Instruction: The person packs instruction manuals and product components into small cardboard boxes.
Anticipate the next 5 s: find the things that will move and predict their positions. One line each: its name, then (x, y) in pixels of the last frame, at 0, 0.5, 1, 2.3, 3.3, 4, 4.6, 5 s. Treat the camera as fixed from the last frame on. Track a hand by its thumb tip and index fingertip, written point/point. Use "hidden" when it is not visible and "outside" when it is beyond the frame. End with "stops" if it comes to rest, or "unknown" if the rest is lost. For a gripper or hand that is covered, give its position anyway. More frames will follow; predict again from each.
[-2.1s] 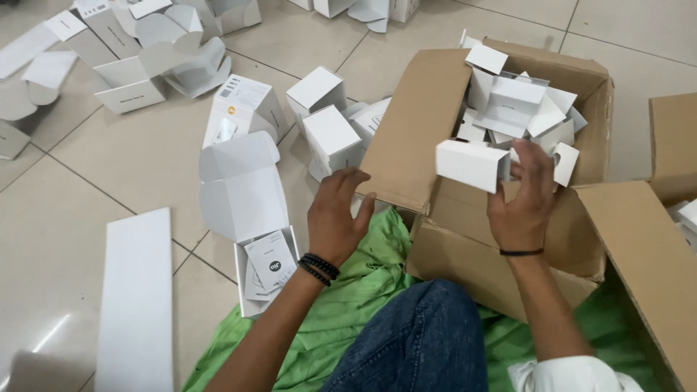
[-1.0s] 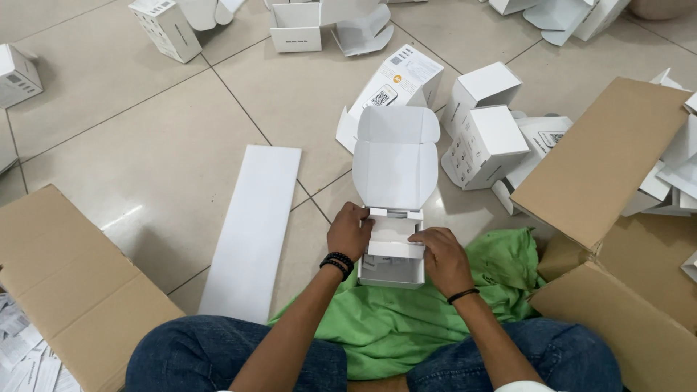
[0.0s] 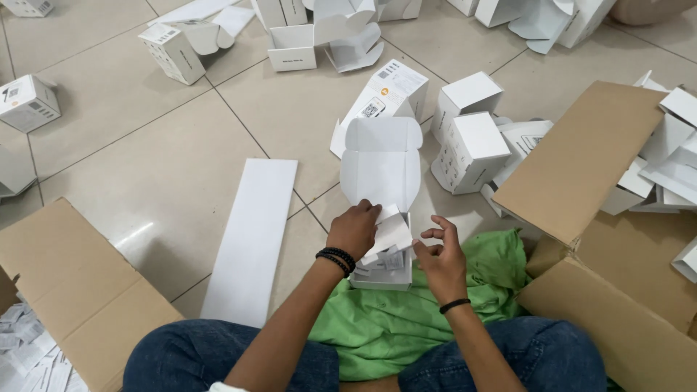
brown carton of white inserts: (615, 234) (615, 234) (615, 234) (615, 234) (620, 243) (630, 258) (632, 251) (627, 238)
left hand: (374, 226)/(378, 205) (375, 232)/(382, 223) (367, 221)/(370, 214) (642, 289)/(637, 260) (614, 348)/(606, 321) (662, 294)/(658, 276) (646, 276)/(647, 262) (645, 232)/(642, 202)
right hand: (415, 243)/(431, 219) (420, 242)/(424, 227) (418, 242)/(422, 229) (639, 281)/(654, 271) (630, 284)/(642, 272) (679, 237)/outside outside outside

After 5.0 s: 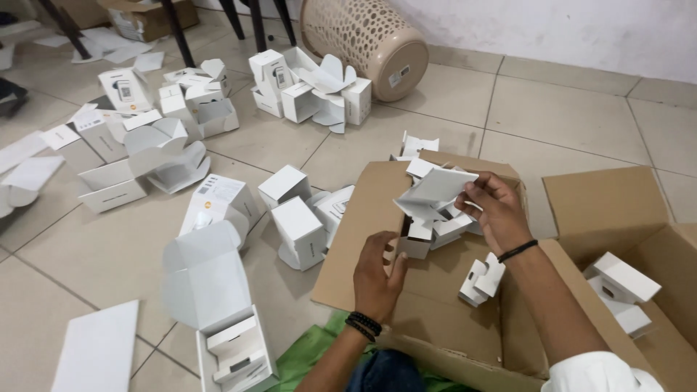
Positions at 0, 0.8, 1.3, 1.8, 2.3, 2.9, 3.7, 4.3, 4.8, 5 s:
white cardboard insert with round hole: (436, 193) (208, 334) (192, 352) (191, 346) (217, 332) (207, 348) (209, 349) (211, 362) (215, 361) (222, 352)
left hand: (405, 256)/(396, 236) (229, 358)/(199, 306) (192, 347)/(192, 315) (201, 366)/(213, 328) (229, 356)/(224, 330) (228, 358)/(188, 320) (231, 364)/(190, 320) (226, 367)/(198, 316) (214, 363)/(203, 328) (224, 363)/(206, 329)
right hand: (469, 187)/(467, 185) (272, 322)/(284, 278) (255, 370)/(255, 312) (261, 355)/(258, 332) (269, 349)/(291, 303) (254, 350)/(258, 292) (265, 354)/(256, 299) (254, 366)/(248, 320) (254, 358)/(256, 333) (258, 353)/(259, 333)

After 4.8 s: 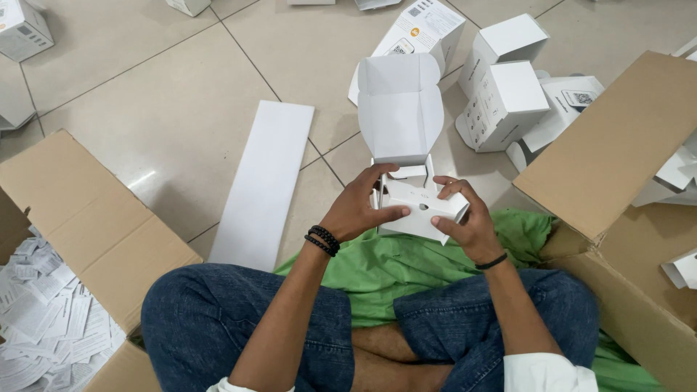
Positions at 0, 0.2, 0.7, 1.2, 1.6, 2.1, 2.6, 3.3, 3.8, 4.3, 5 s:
white cardboard insert with round hole: (420, 208) (422, 202) (415, 187) (412, 185) (412, 187) (411, 190) (412, 188) (413, 173) (409, 185) stops
left hand: (406, 207)/(395, 169) (410, 211)/(394, 171) (396, 210)/(380, 155) (387, 218)/(382, 156) (387, 216)/(386, 158) (397, 210)/(387, 163) (397, 209)/(379, 160) (392, 193)/(376, 150) (353, 130)/(330, 124) (384, 141)/(373, 140) (382, 178)/(372, 177)
right hand: (433, 221)/(441, 199) (432, 217)/(440, 201) (425, 211)/(436, 174) (431, 211)/(432, 168) (442, 212)/(429, 167) (445, 211)/(436, 172) (441, 203)/(439, 175) (436, 210)/(444, 178) (428, 192)/(440, 167) (436, 165)/(446, 128) (442, 187)/(452, 168)

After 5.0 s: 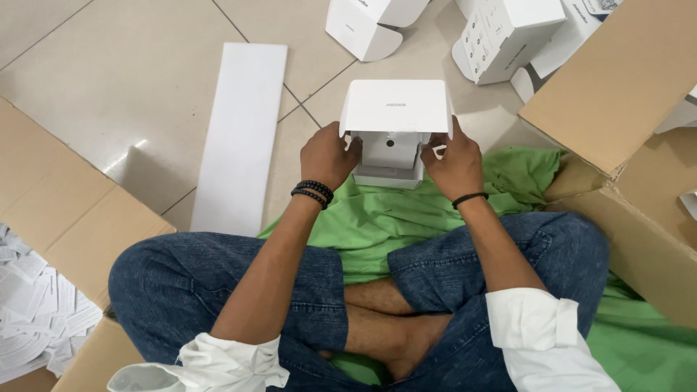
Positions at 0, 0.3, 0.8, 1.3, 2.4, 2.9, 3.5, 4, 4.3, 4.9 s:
white product box with hinged lid: (392, 136) (394, 135) (387, 136) (389, 159) outside hidden hidden hidden hidden hidden
white product box with hinged lid: (372, 20) (372, 20) (372, 20) (372, 20) (372, 20) (372, 20) (372, 20) (372, 20) outside outside
left hand: (358, 141)/(347, 140) (359, 139)/(347, 141) (317, 106)/(323, 97) (366, 134)/(364, 142) outside (149, 34)/(152, 32) (257, 115)/(247, 94) (374, 97)/(365, 75) (408, 50)/outside outside
right hand: (424, 147)/(435, 125) (421, 145)/(437, 125) (457, 137)/(459, 108) (435, 147)/(423, 154) (436, 135)/(426, 132) (433, 141)/(427, 141) (420, 138)/(408, 135) (457, 102)/(460, 85) (436, 116)/(448, 93) (445, 110)/(455, 92)

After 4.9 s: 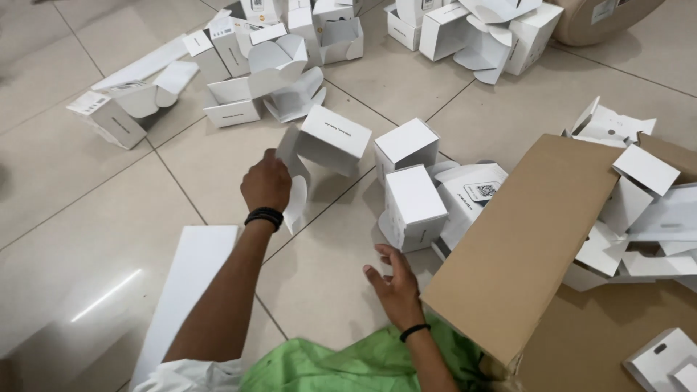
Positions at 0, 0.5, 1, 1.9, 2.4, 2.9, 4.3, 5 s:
white product box with hinged lid: (321, 152) (290, 352) (321, 303) (305, 333) (305, 333) (289, 300) (294, 293) (311, 291)
folded white cardboard insert: hidden hidden hidden outside (674, 366) (427, 319) (299, 312) (323, 303)
left hand: (279, 162)/(276, 161) (222, 268)/(228, 263) (141, 254)/(159, 248) outside/(527, 382) outside/(504, 378) (291, 336)/(291, 315) (305, 378)/(305, 373) (181, 382)/(174, 361)
right hand: (366, 269)/(377, 247) (383, 280)/(405, 247) (363, 313)/(367, 288) (612, 364)/(622, 344) (664, 369)/(660, 351) (456, 367)/(474, 355) (280, 349)/(295, 347) (127, 338)/(139, 322)

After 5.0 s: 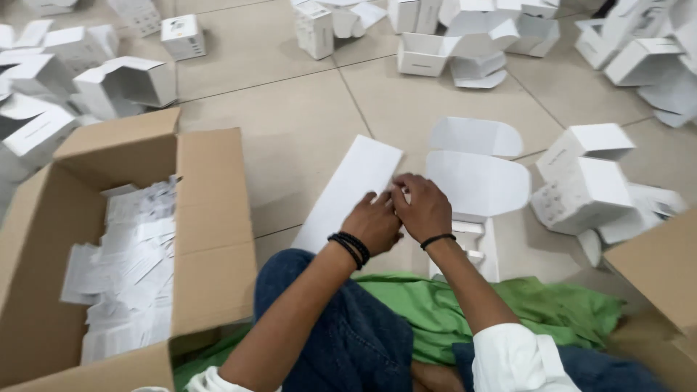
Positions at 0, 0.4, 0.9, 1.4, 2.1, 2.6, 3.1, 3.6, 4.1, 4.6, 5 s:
bunch of instruction leaflets: hidden hidden (120, 262) (93, 256) (89, 250) (86, 247) (104, 258) stops
QR code leaflet: hidden hidden hidden (112, 261) (151, 254) (172, 219) (171, 225) (176, 225) (174, 228) (205, 217) (220, 210)
Jio logo booklet: hidden hidden hidden hidden hidden hidden hidden hidden hidden (135, 227) (196, 209)
left hand: (398, 237)/(393, 222) (148, 229)/(137, 219) (158, 285)/(138, 269) (73, 262)/(71, 254) (70, 254)/(72, 244) (92, 264)/(76, 244) (133, 305)/(117, 300) (148, 281)/(147, 278) (151, 271)/(148, 269) (82, 235)/(96, 221) (118, 221)/(120, 222)
right hand: (394, 188)/(398, 183) (165, 269)/(159, 247) (170, 343)/(186, 322) (146, 309)/(156, 296) (157, 253)/(159, 250) (190, 240)/(173, 209) (175, 236)/(177, 211) (178, 236)/(180, 211) (175, 234)/(177, 211) (191, 225)/(213, 204) (218, 212)/(233, 199)

